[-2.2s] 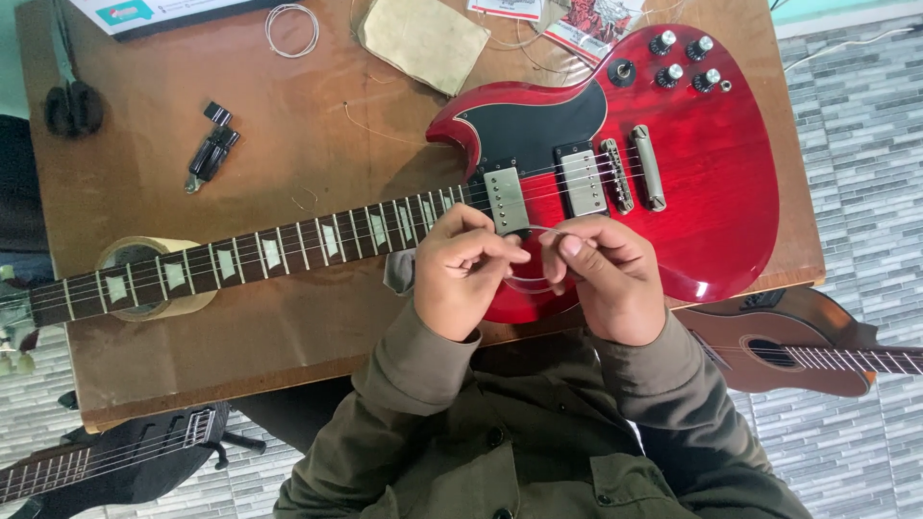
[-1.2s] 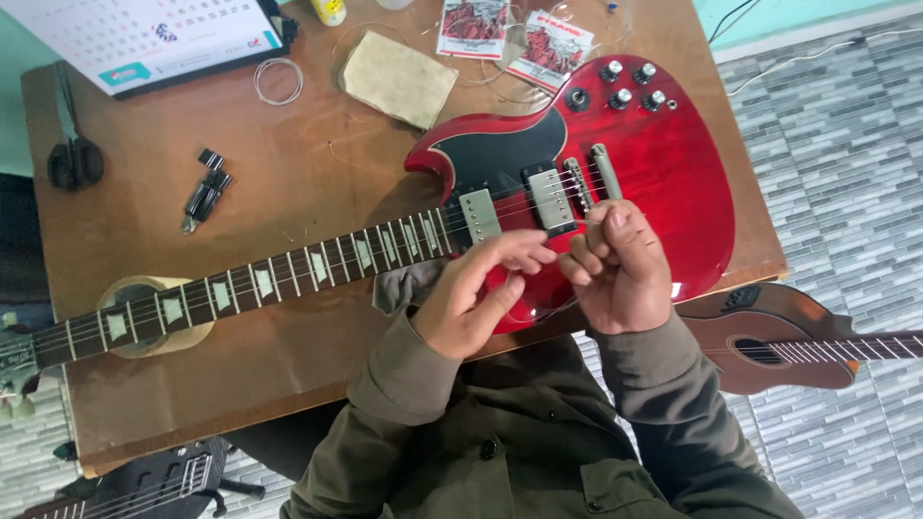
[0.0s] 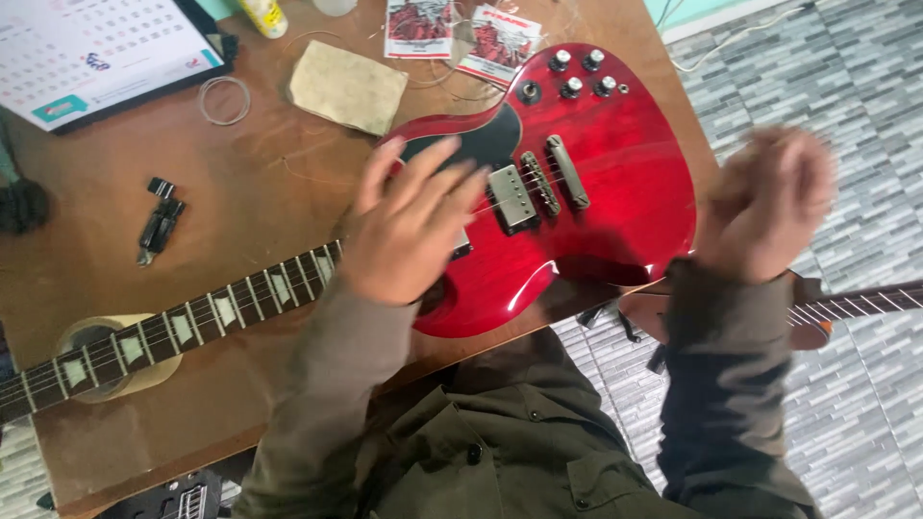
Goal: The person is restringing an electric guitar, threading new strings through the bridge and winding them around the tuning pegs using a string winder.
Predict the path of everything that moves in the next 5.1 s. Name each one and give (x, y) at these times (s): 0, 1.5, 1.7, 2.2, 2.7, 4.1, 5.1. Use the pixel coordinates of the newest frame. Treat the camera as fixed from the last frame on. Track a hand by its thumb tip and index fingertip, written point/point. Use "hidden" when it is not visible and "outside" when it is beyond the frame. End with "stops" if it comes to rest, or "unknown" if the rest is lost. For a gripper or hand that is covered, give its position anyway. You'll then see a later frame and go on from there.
thin steel guitar string: hidden (686, 184) (686, 149) (697, 167) (588, 177) (625, 158) (581, 178)
left hand: (466, 209)/(475, 181) (697, 156)/(704, 152) (684, 172)/(671, 197) (580, 167)/(617, 140) (542, 204)/(546, 188) (557, 182)/(558, 180) (533, 191)/(534, 187)
right hand: (786, 145)/(753, 144) (635, 230)/(614, 229) (723, 229)/(686, 225) (819, 219)/(809, 200) (606, 163)/(596, 175) (581, 174)/(578, 175) (585, 177)/(578, 169)

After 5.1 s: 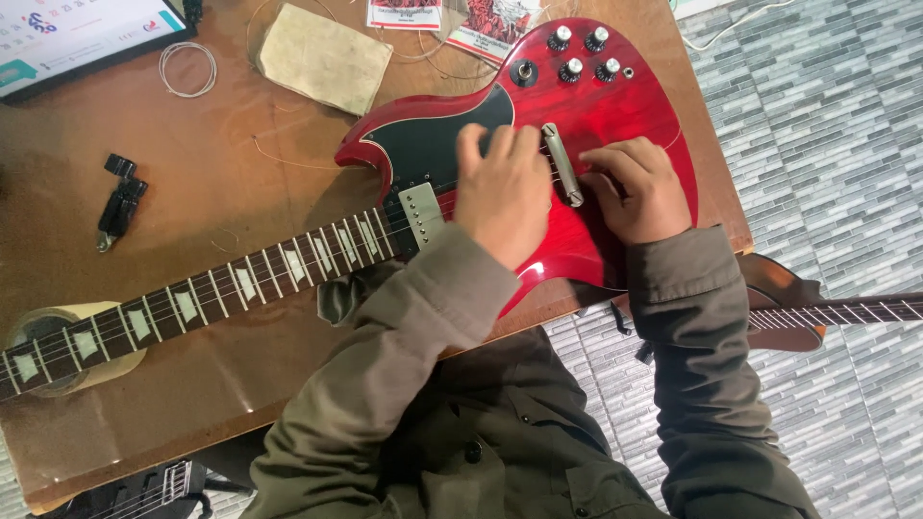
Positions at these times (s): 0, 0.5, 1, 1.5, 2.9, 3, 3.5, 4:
thin steel guitar string: (584, 170) (447, 156) (465, 176) (446, 192) (279, 261) (277, 262) (248, 283) (84, 368)
left hand: (530, 183)/(532, 180) (349, 144)/(353, 148) (465, 206)/(435, 145) (368, 174)/(401, 175) outside/(35, 359) outside/(57, 358) outside outside
right hand: (588, 168)/(581, 159) (545, 183)/(545, 176) (489, 182)/(482, 181) (570, 172)/(569, 158) (591, 179)/(573, 169) (589, 181)/(568, 173) (560, 216)/(520, 198) (319, 278)/(298, 277)

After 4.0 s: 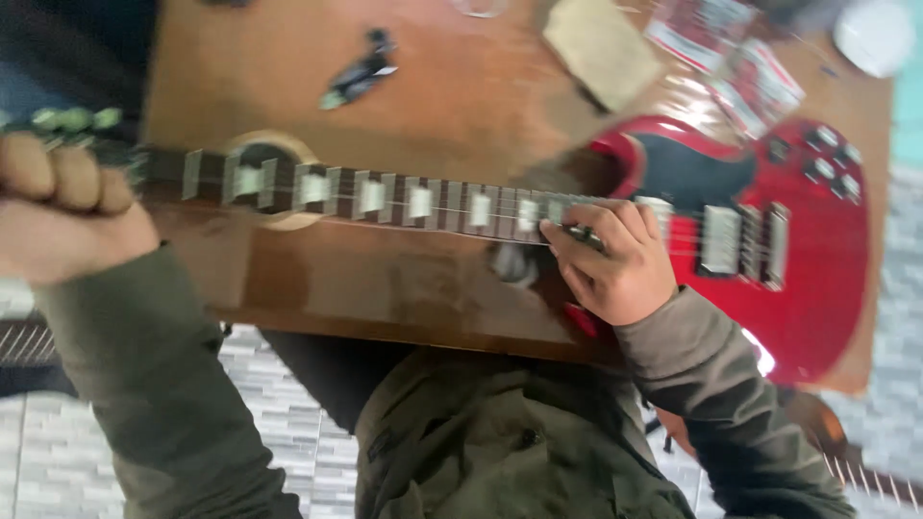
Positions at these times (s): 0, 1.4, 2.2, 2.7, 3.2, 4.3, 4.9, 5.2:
thin steel guitar string: (332, 212) outside (66, 181) (81, 174) (76, 172) (51, 184) (84, 171) (79, 169)
left hand: (4, 147)/(10, 201) outside (32, 201)/(22, 189) (47, 199)/(34, 187) (48, 199)/(30, 187) (31, 185)/(28, 198) (33, 177)/(33, 187) (28, 179)/(31, 191)
right hand: (560, 237)/(545, 227) outside (118, 149)/(113, 166) (141, 150)/(148, 161) (131, 151)/(144, 163) (63, 175)/(51, 171) (108, 174)/(112, 172) (103, 160)/(111, 164)

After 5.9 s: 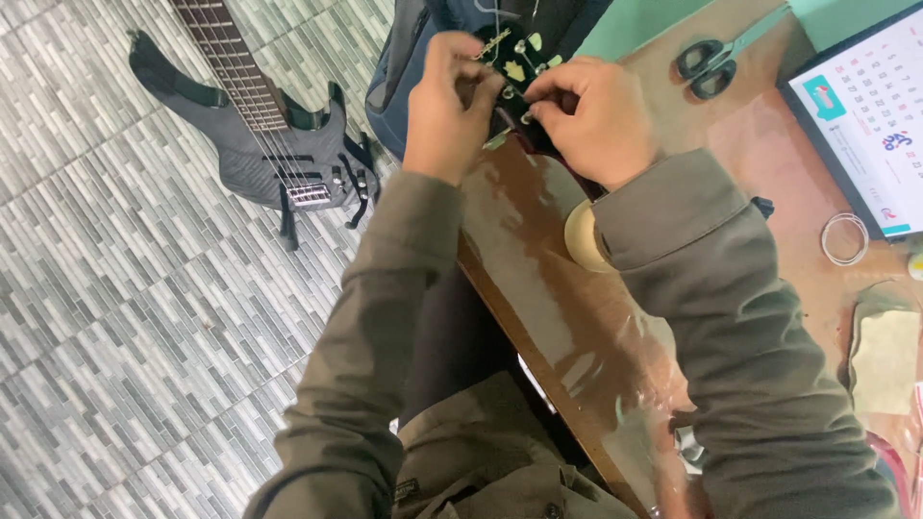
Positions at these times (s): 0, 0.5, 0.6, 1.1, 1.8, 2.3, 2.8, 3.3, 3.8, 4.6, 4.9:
thin steel guitar string: (515, 91) (517, 91) (518, 91) (515, 102) (507, 77) (504, 83) (532, 105) (528, 102) (528, 102) (494, 62) (494, 62)
black string winder: (760, 208) (760, 208) (760, 208) (760, 208) (760, 208) (760, 208) (720, 208) (752, 180) (453, 210) (419, 151) (422, 139)
left hand: (495, 76)/(478, 55) (499, 76)/(474, 60) (499, 73)/(474, 59) (493, 66)/(460, 68) (493, 77)/(470, 85) (495, 99)/(492, 78) (496, 102)/(507, 82) (505, 164)/(516, 155) (459, 224)/(453, 204) (406, 163)/(414, 160) (407, 152)/(412, 153)
right hand: (538, 100)/(528, 99) (531, 105)/(520, 99) (527, 108)/(520, 99) (531, 117)/(527, 106) (505, 79)/(505, 79) (516, 75)/(513, 88) (723, 218)/(747, 185) (758, 197)/(764, 178) (487, 197)/(475, 176) (491, 77)/(495, 80) (492, 75)/(494, 79)

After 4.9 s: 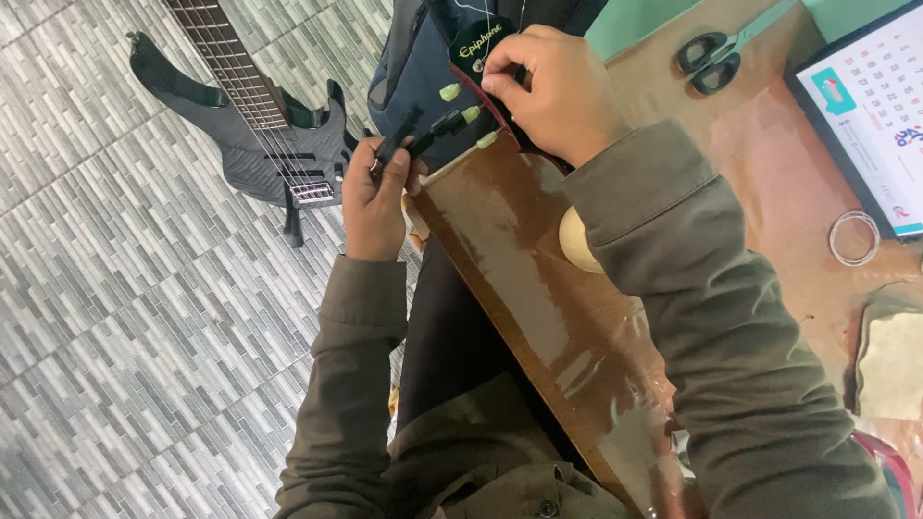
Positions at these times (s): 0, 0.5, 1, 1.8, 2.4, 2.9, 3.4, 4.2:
thin steel guitar string: (487, 61) (488, 56) (488, 54) (486, 53) (487, 55) (487, 56) (490, 59) (501, 79)
black string winder: (417, 140) (423, 112) (427, 116) (442, 117) (431, 99) (449, 120) (454, 122) (448, 129)
left hand: (401, 153)/(407, 154) (401, 126)/(416, 126) (389, 138)/(410, 112) (423, 132)/(417, 136) (422, 109)/(407, 108) (439, 122)/(433, 125) (445, 123)/(438, 134) (431, 144)/(424, 148)

